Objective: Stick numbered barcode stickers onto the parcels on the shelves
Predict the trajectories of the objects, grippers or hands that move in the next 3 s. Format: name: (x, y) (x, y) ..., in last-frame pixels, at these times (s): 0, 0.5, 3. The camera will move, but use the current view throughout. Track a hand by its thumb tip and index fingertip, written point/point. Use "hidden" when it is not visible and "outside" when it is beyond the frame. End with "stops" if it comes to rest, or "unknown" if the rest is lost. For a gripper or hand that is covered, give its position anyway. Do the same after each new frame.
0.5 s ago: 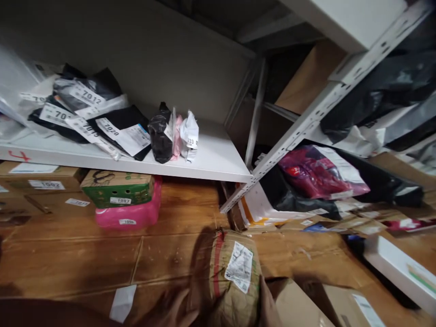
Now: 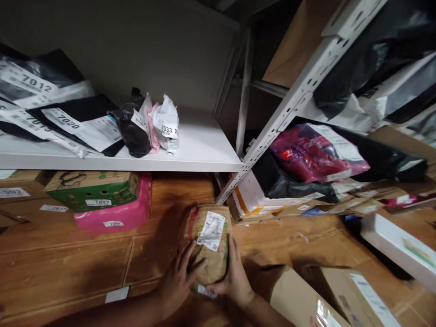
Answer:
rounded brown taped parcel: (206, 243) (174, 197) hidden
cardboard box with red print: (301, 302) (301, 302) (172, 224)
left hand: (185, 275)/(208, 257) (164, 212)/(178, 203) (157, 169)/(161, 177)
right hand: (206, 290)/(232, 235) (174, 218)/(189, 181) (190, 262)/(207, 222)

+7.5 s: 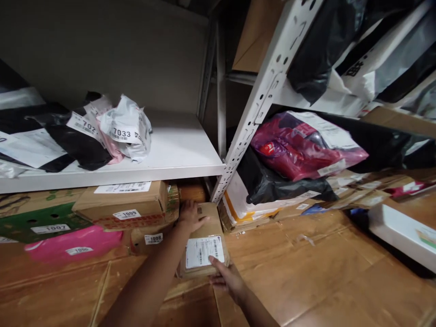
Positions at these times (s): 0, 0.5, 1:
left hand: (208, 216)/(197, 205) (203, 208)/(190, 204) (205, 215)/(193, 203)
right hand: (210, 254)/(213, 258) (210, 254)/(216, 246) (220, 238)/(223, 243)

